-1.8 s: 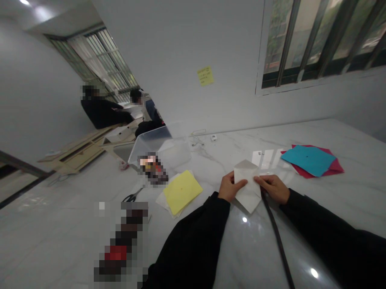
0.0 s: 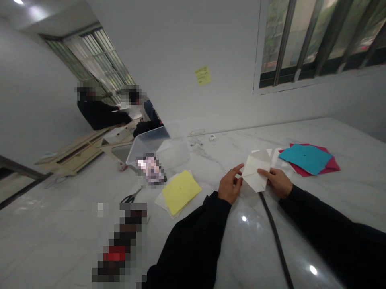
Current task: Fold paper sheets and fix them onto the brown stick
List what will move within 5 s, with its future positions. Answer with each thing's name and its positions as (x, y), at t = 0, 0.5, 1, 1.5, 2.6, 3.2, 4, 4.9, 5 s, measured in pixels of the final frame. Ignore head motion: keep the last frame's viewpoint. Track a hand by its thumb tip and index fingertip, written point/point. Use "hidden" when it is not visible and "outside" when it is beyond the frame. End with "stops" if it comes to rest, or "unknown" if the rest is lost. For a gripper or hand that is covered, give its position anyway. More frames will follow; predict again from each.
white folded paper: (255, 174) (255, 174) (253, 175) (252, 173) (248, 177) (247, 176) (250, 179) stops
left hand: (244, 178)/(244, 166) (250, 180)/(247, 178) (247, 180)/(240, 165) (249, 180)/(241, 168) (247, 180)/(242, 172) (248, 178)/(244, 172) (248, 178)/(246, 174) (249, 179)/(248, 179) (250, 179)/(248, 179)
right hand: (257, 170)/(257, 173) (255, 174)/(255, 177) (253, 176)/(257, 185) (252, 178)/(253, 183) (258, 170)/(253, 175) (253, 177)/(249, 179) (253, 177)/(249, 176) (252, 178)/(249, 179) (252, 178)/(249, 179)

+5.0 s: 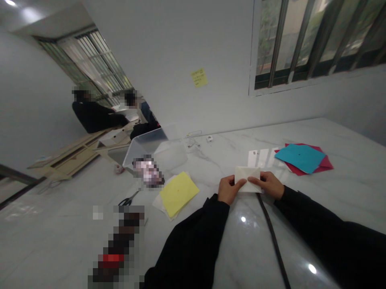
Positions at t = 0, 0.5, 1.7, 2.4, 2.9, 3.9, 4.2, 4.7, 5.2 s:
white folded paper: (248, 179) (247, 181) (245, 178) (236, 172) (242, 175) (240, 174) stops
left hand: (246, 179)/(245, 179) (246, 180)/(246, 181) (244, 177)/(243, 177) (235, 173)/(235, 173) (241, 176)/(241, 175) (239, 174)/(238, 173) stops
right hand: (249, 178)/(246, 179) (248, 179)/(246, 181) (248, 180)/(247, 186) (247, 182)/(247, 190) (249, 179)/(249, 184) (262, 161)/(261, 158) (260, 152)/(259, 149) (257, 152)/(259, 151) (258, 152)/(258, 153)

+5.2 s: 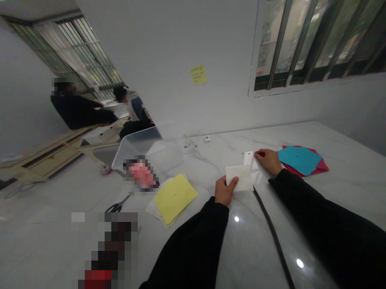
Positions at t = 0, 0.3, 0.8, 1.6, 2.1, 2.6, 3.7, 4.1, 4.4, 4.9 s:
small pushpin: (255, 154) (258, 154) (255, 155) (250, 173) (243, 180) (243, 181) hidden hidden hidden hidden
right hand: (257, 154)/(256, 155) (258, 155)/(258, 156) (257, 154)/(257, 155) (252, 176)/(251, 176) (245, 181)/(244, 181) (244, 182)/(244, 181) (247, 180)/(249, 163) (247, 180)/(248, 166) (247, 180)/(247, 169) (246, 180)/(248, 172)

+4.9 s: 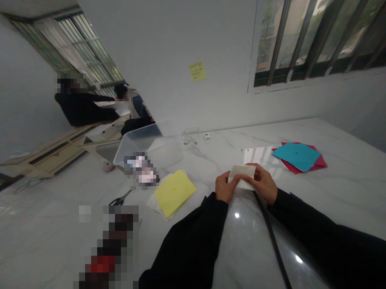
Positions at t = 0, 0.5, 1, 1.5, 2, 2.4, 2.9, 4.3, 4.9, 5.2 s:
white folded paper: (242, 177) (243, 178) (243, 178) (243, 177) (260, 162) (263, 168) (261, 170) (258, 179) (259, 178) (260, 175)
long brown stick: (271, 233) (271, 233) (271, 233) (271, 233) (271, 233) (270, 227) (245, 226) (230, 200) (230, 203) (229, 206)
left hand: (241, 175)/(241, 175) (241, 176)/(240, 176) (240, 176)/(240, 176) (241, 175)/(240, 176) (230, 169)/(234, 170) (257, 191)/(257, 186) (246, 184)/(245, 182) (243, 182)/(241, 177) (246, 186)/(245, 181) (247, 188)/(245, 183)
right hand: (243, 176)/(245, 168) (243, 176)/(246, 171) (243, 176)/(246, 174) (243, 178)/(241, 173) (260, 165)/(259, 162) (265, 168)/(261, 169) (262, 170)/(260, 171) (258, 177)/(256, 178) stops

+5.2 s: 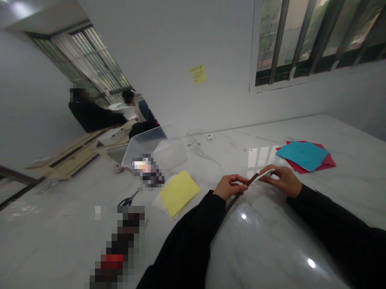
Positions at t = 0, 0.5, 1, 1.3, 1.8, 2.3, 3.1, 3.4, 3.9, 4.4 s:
white folded paper: (262, 176) (257, 179) (260, 176) (260, 174) (256, 168) (251, 162) stops
left hand: (249, 189)/(248, 183) (249, 191)/(247, 186) (249, 190)/(250, 182) (249, 189)/(251, 181) (247, 184)/(247, 177) (243, 180)/(243, 173) stops
right hand: (259, 178)/(259, 176) (259, 180)/(255, 174) (262, 176)/(258, 168) (263, 174)/(259, 164) (262, 169)/(261, 161) (259, 176)/(258, 162) (259, 176)/(260, 159) (259, 176)/(258, 168) (260, 174)/(261, 160) (259, 176)/(259, 164)

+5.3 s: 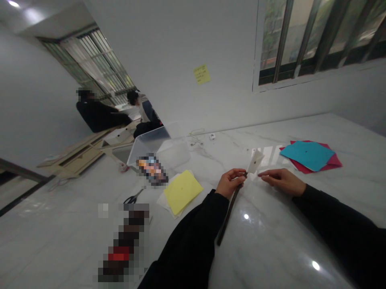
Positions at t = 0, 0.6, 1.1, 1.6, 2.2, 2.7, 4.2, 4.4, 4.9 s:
right hand: (263, 177)/(260, 173) (265, 172)/(266, 162) (266, 168)/(267, 175) (261, 182)/(261, 192) (265, 175)/(265, 169) (265, 173)/(266, 176) (265, 175)/(264, 163) (267, 174)/(266, 169) (265, 177)/(261, 171)

